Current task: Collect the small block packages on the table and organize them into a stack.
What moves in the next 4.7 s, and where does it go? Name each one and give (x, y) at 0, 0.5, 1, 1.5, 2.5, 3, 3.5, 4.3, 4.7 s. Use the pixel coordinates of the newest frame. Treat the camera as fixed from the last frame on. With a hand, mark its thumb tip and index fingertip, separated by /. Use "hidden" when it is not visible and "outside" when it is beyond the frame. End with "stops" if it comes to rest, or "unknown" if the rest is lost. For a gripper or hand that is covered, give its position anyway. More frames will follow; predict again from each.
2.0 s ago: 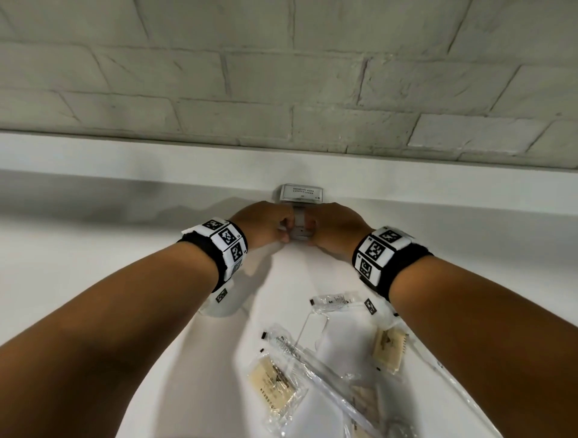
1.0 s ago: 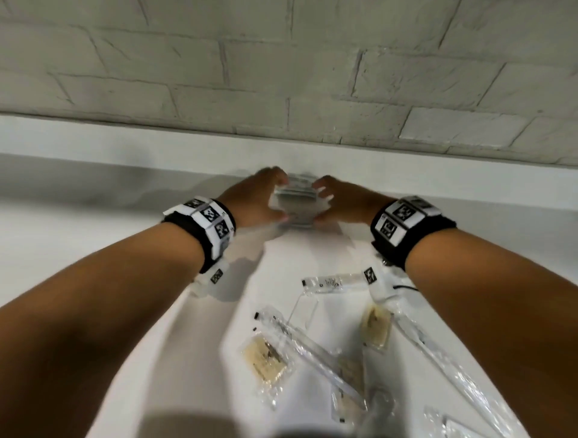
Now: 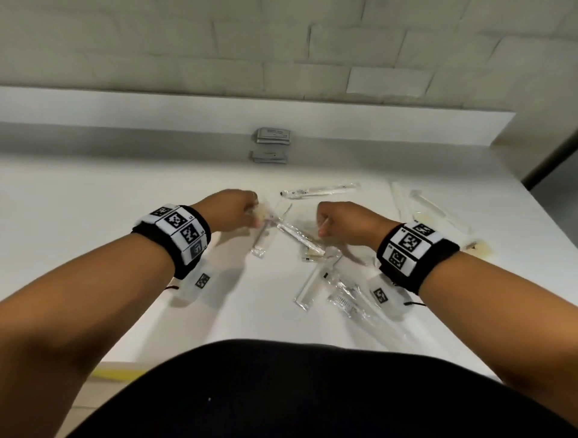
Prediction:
wrapped beige soap bar: (323, 222) (393, 222) (468, 220) (467, 249) (490, 178) (440, 172) (365, 173) (314, 184) (302, 164)
wrapped beige soap bar: (479, 248) (479, 248) (479, 248) (477, 228) (474, 180) hidden hidden hidden hidden
wrapped beige soap bar: (260, 215) (318, 231) (360, 220) (401, 209) (420, 162) (378, 189) (319, 176) (289, 181) (281, 174)
left hand: (259, 223)/(248, 215) (321, 243)/(305, 240) (319, 247)/(308, 216) (411, 221)/(407, 206) (462, 164)/(461, 168) (417, 175)/(417, 179) (354, 176)/(353, 165) (306, 183)/(307, 172) (302, 181)/(303, 167)
right hand: (324, 230)/(321, 229) (385, 208)/(385, 208) (471, 231)/(461, 210) (483, 261)/(462, 238) (491, 183)/(489, 173) (440, 182)/(450, 173) (372, 186)/(375, 190) (319, 165)/(318, 169) (314, 166)/(318, 164)

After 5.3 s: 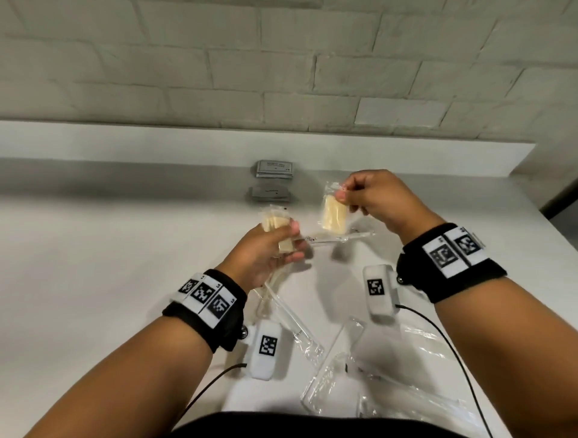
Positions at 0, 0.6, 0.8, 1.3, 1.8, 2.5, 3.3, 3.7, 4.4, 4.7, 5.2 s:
wrapped beige soap bar: (335, 213) (329, 276) (329, 276) (329, 276) (329, 276) hidden hidden hidden hidden hidden hidden
wrapped beige soap bar: hidden (278, 227) (288, 220) (300, 237) (314, 235) (329, 270) (329, 283) (329, 283) hidden hidden hidden
wrapped beige soap bar: (278, 227) (251, 230) (255, 226) (263, 227) (252, 229) (277, 238) (290, 246) (282, 230) (331, 273) (329, 281) (329, 281)
wrapped beige soap bar: hidden hidden hidden hidden hidden (255, 242) (259, 237) (251, 240) (278, 254) (282, 244) (286, 239)
left hand: (300, 227)/(300, 227) (277, 231)/(277, 235) (284, 225)/(287, 226) (293, 232)/(291, 220) (279, 222)/(280, 222) (275, 248)/(277, 249) (286, 247)/(283, 237) (279, 240)/(279, 233) (273, 260)/(276, 252) (277, 254)/(273, 241) (283, 249)/(278, 231)
right hand: (335, 198)/(339, 199) (305, 220)/(308, 221) (293, 240)/(298, 226) (306, 214)/(310, 192) (323, 208)/(326, 217) (326, 247)/(319, 251) (298, 241)/(302, 242) (302, 241)/(309, 236) (332, 249)/(326, 250) (294, 241)/(296, 237) (299, 239)/(300, 237)

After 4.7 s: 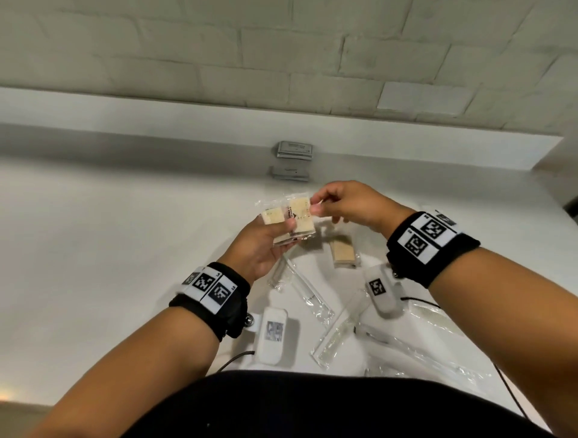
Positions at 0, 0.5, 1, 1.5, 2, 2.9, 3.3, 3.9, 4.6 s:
wrapped beige soap bar: (301, 215) (305, 208) (309, 193) (347, 238) (346, 254) hidden hidden hidden hidden
wrapped beige soap bar: (274, 218) (279, 213) (278, 223) (285, 235) (300, 217) (346, 249) (352, 250) (348, 239) (346, 234)
left hand: (295, 223)/(291, 213) (302, 217)/(297, 203) (296, 211)/(295, 209) (287, 226)/(288, 219) (300, 214)/(295, 206) (320, 231)/(322, 239) (336, 249)/(341, 249) (341, 252)/(336, 214) (341, 254)/(340, 210)
right hand: (312, 212)/(314, 208) (317, 209)/(319, 207) (328, 193)/(334, 188) (345, 215)/(344, 214) (306, 226)/(314, 228) (338, 235)/(342, 232) (348, 256)/(362, 254) (350, 255)/(353, 215) (362, 252)/(351, 210)

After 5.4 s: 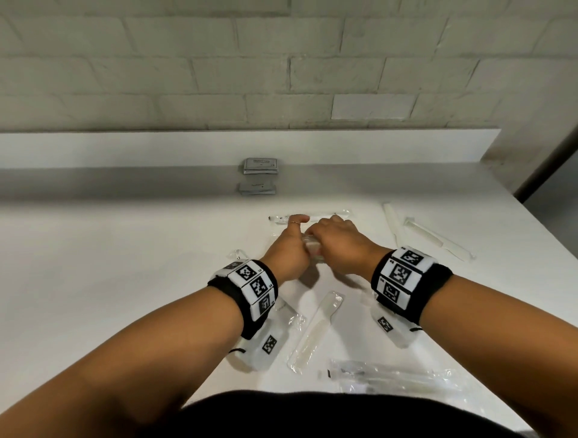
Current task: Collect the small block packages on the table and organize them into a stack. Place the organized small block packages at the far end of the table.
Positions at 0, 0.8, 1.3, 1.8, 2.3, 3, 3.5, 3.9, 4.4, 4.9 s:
wrapped beige soap bar: (312, 244) (300, 170) (301, 176) stops
toothbrush in clear wrapper: (279, 299) (279, 299) (279, 299) (279, 299) (277, 296) (302, 272) (316, 216) (325, 218) (337, 193) (354, 201)
toothbrush in clear wrapper: (311, 217) (311, 217) (311, 217) (311, 217) (311, 217) (311, 217) (336, 215) (333, 215) (340, 198) (361, 206)
toothbrush in clear wrapper: hidden hidden hidden (428, 285) (428, 285) (428, 285) (427, 263) (416, 241) (382, 249) (415, 194)
toothbrush in clear wrapper: (388, 371) (388, 371) (388, 371) (388, 371) (388, 371) (380, 359) (418, 267) (406, 246) (375, 256) (410, 200)
toothbrush in clear wrapper: (393, 387) (393, 387) (393, 387) (393, 387) (393, 387) (382, 374) (417, 275) (403, 252) (373, 263) (406, 204)
left hand: (310, 250)/(305, 218) (294, 172)/(295, 175) (294, 175)/(287, 176) (269, 182)/(272, 179) (260, 287)/(273, 279) (284, 271)/(292, 266) (313, 232)/(310, 202) (324, 232)/(310, 226) (350, 203)/(334, 204) (367, 186)/(358, 199)
right hand: (313, 248)/(308, 233) (302, 170)/(302, 169) (300, 159)/(302, 172) (339, 191)/(341, 195) (386, 386)/(383, 352) (392, 379)/(386, 353) (432, 278)/(434, 270) (426, 261)/(423, 255) (393, 263)/(377, 247) (427, 209)/(423, 206)

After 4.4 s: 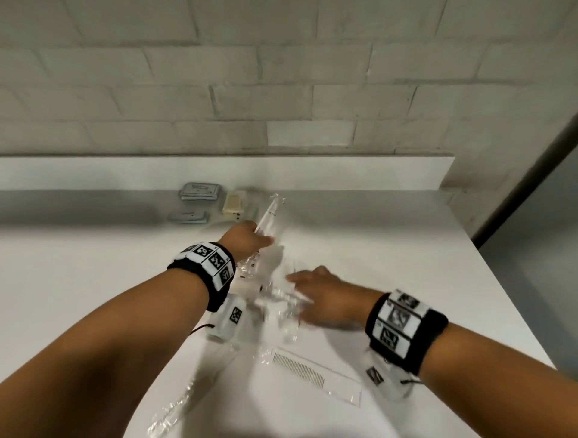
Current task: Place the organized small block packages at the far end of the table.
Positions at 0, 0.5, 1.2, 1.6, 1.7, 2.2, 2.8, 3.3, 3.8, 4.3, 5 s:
toothbrush in clear wrapper: (264, 226) (288, 232) (261, 246) (260, 274) (260, 279) (267, 245) (255, 237) (262, 229) (259, 233) (265, 212) (265, 207)
toothbrush in clear wrapper: (266, 231) (294, 238) (305, 247) (301, 190) (307, 229) (300, 255) (298, 249) (295, 247) (297, 249) (275, 215) (278, 214)
toothbrush in clear wrapper: (289, 295) (349, 229) hidden hidden hidden (378, 229) stops
toothbrush in clear wrapper: (289, 300) (348, 231) hidden hidden hidden (354, 234) stops
toothbrush in clear wrapper: (289, 307) (347, 236) hidden hidden hidden (383, 236) stops
left hand: (272, 238)/(257, 238) (297, 219)/(289, 232) (247, 254)/(247, 251) (252, 252)/(267, 245) (265, 253)/(273, 239) (259, 262)/(254, 258) (263, 258)/(243, 247) (248, 250)/(257, 238) (251, 253)/(258, 243) (257, 230)/(261, 220) (264, 224)/(262, 215)
right hand: (295, 313)/(291, 290) (358, 247)/(357, 242) (310, 243)/(301, 244) (309, 171)/(306, 173) (311, 200)/(305, 203) (295, 256)/(314, 256) (314, 251)/(313, 251) (313, 248)/(312, 248) (306, 255)/(298, 240) (282, 224)/(283, 219) (284, 219)/(288, 212)

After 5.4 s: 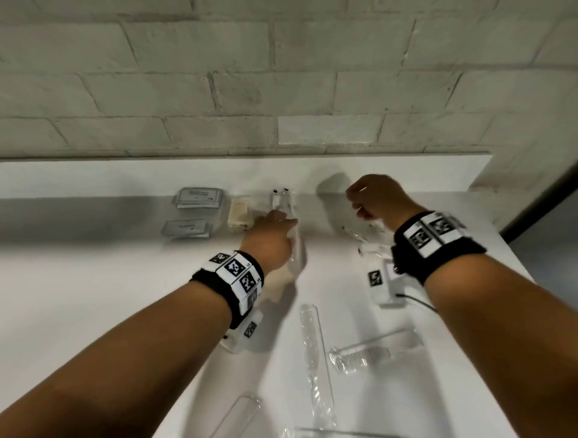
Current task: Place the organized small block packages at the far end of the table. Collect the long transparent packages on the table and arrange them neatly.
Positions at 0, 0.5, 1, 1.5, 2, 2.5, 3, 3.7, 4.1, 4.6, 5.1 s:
toothbrush in clear wrapper: (392, 243) (376, 248) (330, 236) (303, 221) (299, 218) stops
toothbrush in clear wrapper: (366, 242) (366, 242) (366, 242) (366, 242) (366, 242) (330, 235) (313, 226) (310, 220) stops
toothbrush in clear wrapper: (409, 244) (409, 244) (409, 244) (409, 244) (409, 244) (409, 244) (409, 244) (375, 232) (329, 223) (322, 223) (332, 236)
left hand: (289, 235)/(294, 215) (298, 243)/(298, 234) (293, 244)/(297, 242) (291, 242)/(299, 246) (302, 246)/(309, 230) (301, 245)/(310, 232) (304, 244)/(309, 236) (333, 260)/(326, 241) (332, 259)/(324, 233) (318, 251)/(299, 220) (311, 332)/(328, 314)
right hand: (347, 195)/(348, 200) (390, 259)/(384, 240) (329, 218)/(337, 205) (314, 231)/(311, 227) (387, 233)/(388, 235) (338, 236)/(345, 235) (331, 232)/(324, 228) (385, 243)/(395, 243) (338, 219)/(338, 210) (328, 247)/(325, 219) (376, 314)/(358, 285)

